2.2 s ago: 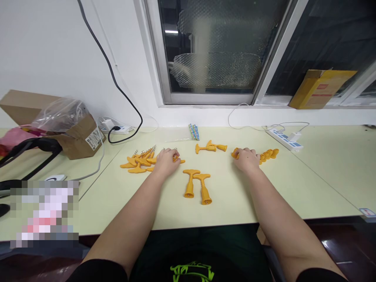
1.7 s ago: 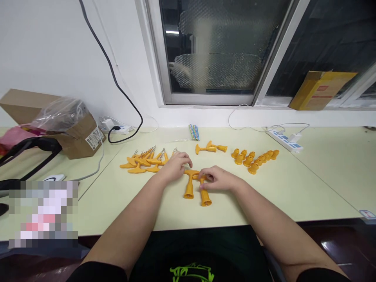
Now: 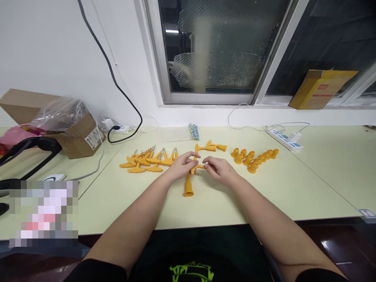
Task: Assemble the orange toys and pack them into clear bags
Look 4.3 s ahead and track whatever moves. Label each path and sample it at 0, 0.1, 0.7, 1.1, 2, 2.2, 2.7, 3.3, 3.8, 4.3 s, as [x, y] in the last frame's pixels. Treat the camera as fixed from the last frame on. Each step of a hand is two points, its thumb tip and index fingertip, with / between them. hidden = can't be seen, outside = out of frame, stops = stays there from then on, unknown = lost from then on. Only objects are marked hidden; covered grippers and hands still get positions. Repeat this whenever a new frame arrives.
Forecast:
orange T-handle corkscrew: [197, 167] [197, 168] [199, 164] [190, 162] [163, 152] [164, 153] [164, 154] hidden hidden hidden
orange bell-shaped plastic sleeve: [209, 168] [210, 168] [215, 172] [212, 166] [228, 158] [230, 158] [235, 161] stops
orange T-handle corkscrew: [199, 148] [199, 148] [199, 148] [199, 148] [199, 148] [199, 148] [199, 148] [203, 152] [194, 164] [191, 165]
orange bell-shaped plastic sleeve: [211, 148] [211, 148] [211, 148] [211, 148] [211, 148] [211, 148] [211, 148] [215, 156] [210, 166] [207, 166]
left hand: [200, 162]/[200, 158] [199, 162]/[200, 161] [194, 164]/[196, 156] [190, 156]/[189, 154] [163, 155]/[166, 150] [165, 157]/[166, 153] [167, 158]/[168, 153] [183, 161]/[187, 154] [195, 165]/[198, 162] [196, 169]/[196, 162]
right hand: [207, 166]/[203, 165] [206, 168]/[203, 166] [210, 170]/[208, 162] [210, 170]/[207, 163] [232, 165]/[225, 161] [231, 163]/[225, 158] [211, 160]/[209, 148] [212, 156]/[210, 154] [207, 161]/[205, 165] [206, 161]/[202, 165]

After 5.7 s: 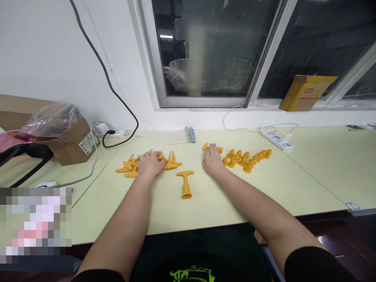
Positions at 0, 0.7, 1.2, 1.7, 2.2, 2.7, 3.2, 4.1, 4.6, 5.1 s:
orange T-handle corkscrew: [206, 146] [197, 154] [190, 164] [187, 161] [181, 155] [177, 155] [166, 148] [157, 157] hidden hidden
orange bell-shaped plastic sleeve: [219, 150] [207, 159] [206, 162] [204, 162] [203, 159] [212, 155] [225, 163] stops
orange T-handle corkscrew: [185, 175] [185, 175] [185, 175] [185, 175] [185, 175] [185, 175] [185, 175] [187, 174] [200, 147] [190, 164]
orange bell-shaped plastic sleeve: [186, 191] [186, 191] [186, 191] [186, 191] [186, 191] [186, 191] [186, 191] [189, 189] [203, 159] [206, 167]
left hand: [165, 159]/[160, 156] [174, 158]/[172, 146] [183, 165]/[191, 161] [189, 164]/[189, 160] [184, 153]/[183, 153] [181, 152]/[180, 154] [168, 146]/[169, 149] [163, 157]/[157, 159] [167, 156]/[165, 151] [189, 165]/[194, 159]
right hand: [205, 159]/[207, 149] [205, 162]/[203, 157] [203, 157]/[201, 161] [200, 157]/[200, 160] [200, 162]/[198, 160] [211, 155]/[211, 153] [225, 156]/[225, 153] [190, 196]/[186, 187] [203, 163]/[200, 157] [199, 163]/[196, 162]

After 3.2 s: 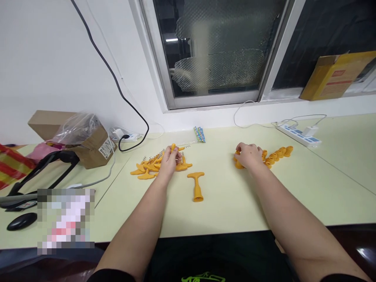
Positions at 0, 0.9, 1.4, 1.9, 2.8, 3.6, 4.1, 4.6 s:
orange T-handle corkscrew: [176, 149] [168, 158] hidden hidden hidden hidden hidden hidden
orange T-handle corkscrew: [196, 176] [197, 175] [210, 147] [200, 164] [198, 160] [198, 161] [173, 145] [170, 155]
orange bell-shaped plastic sleeve: [197, 193] [200, 192] [214, 159] [218, 168] [214, 164] [217, 171] [218, 156] [229, 158]
left hand: [177, 148]/[178, 150] [174, 159]/[168, 160] [177, 157]/[175, 152] [199, 166]/[205, 159] [198, 166]/[198, 154] [197, 162]/[196, 163] [174, 146]/[170, 146] [168, 158]/[172, 155]
right hand: [238, 155]/[237, 152] [201, 198]/[198, 189] [213, 164]/[210, 157] [210, 164]/[207, 163] [208, 167]/[208, 163] [208, 169]/[209, 171] [217, 158]/[214, 155] [229, 159]/[227, 157]

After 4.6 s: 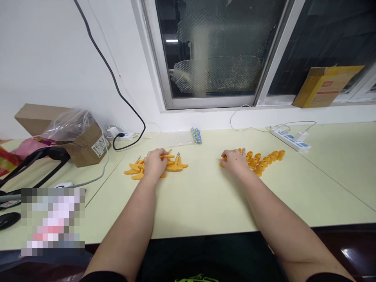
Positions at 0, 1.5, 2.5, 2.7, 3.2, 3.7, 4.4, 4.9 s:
orange T-handle corkscrew: [166, 156] [169, 158] [176, 162] [176, 162] [176, 163] [166, 153] [184, 164] [189, 166]
left hand: [164, 159]/[168, 155] [170, 161]/[173, 157] [180, 170]/[182, 163] [179, 170]/[182, 164] [180, 166]/[180, 165] [169, 150]/[169, 156] [188, 165]/[184, 165] [192, 170]/[192, 169]
right hand: [224, 161]/[223, 159] [211, 174]/[207, 175] [215, 177]/[209, 176] [215, 178]/[208, 177] [214, 177]/[207, 176] [214, 177]/[206, 175] [213, 178]/[207, 175] [205, 178]/[198, 165]

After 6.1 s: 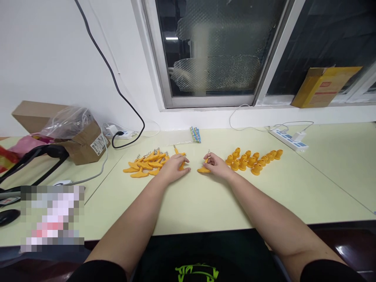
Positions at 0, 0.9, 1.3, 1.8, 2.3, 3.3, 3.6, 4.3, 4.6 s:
orange T-handle corkscrew: [204, 168] [204, 170] [204, 170] [204, 171] [203, 170] [204, 170] [198, 158] [188, 156] [186, 157]
left hand: [189, 167]/[189, 163] [179, 159]/[181, 158] [176, 156]/[177, 153] [175, 157]/[176, 156] [168, 162]/[171, 159] [171, 162]/[173, 158] [192, 168]/[197, 158] [188, 158]/[189, 157] [188, 157]/[188, 158]
right hand: [204, 165]/[204, 160] [203, 167]/[203, 162] [204, 168]/[204, 163] [203, 168]/[203, 164] [204, 168]/[203, 164] [203, 167]/[202, 163] [202, 163]/[202, 155] [228, 162]/[231, 157] [221, 163]/[223, 159]

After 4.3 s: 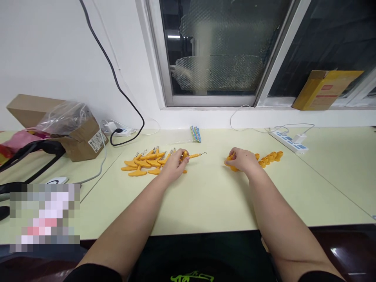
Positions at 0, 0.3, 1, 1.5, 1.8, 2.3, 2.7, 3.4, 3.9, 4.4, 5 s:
orange T-handle corkscrew: [188, 155] [186, 157] [183, 159] [183, 159] [184, 160] [185, 161] [188, 164] [183, 161] stops
orange bell-shaped plastic sleeve: [229, 160] [221, 161] [212, 159] [208, 160] [206, 161] [205, 162] [208, 168] [201, 162] [203, 165] [202, 163] [202, 161]
left hand: [188, 158]/[189, 157] [188, 156]/[188, 158] [194, 160]/[183, 158] [194, 160]/[183, 158] [197, 164]/[185, 158] [199, 165]/[186, 160] [201, 169]/[189, 164] [197, 165]/[183, 159] stops
right hand: [228, 162]/[231, 158] [221, 163]/[223, 160] [211, 163]/[207, 157] [206, 164]/[204, 157] [203, 165]/[206, 159] [201, 165]/[203, 162] [202, 159]/[203, 166] [203, 162]/[202, 163] [203, 159]/[202, 163] [202, 156]/[203, 164] [203, 166]/[203, 160]

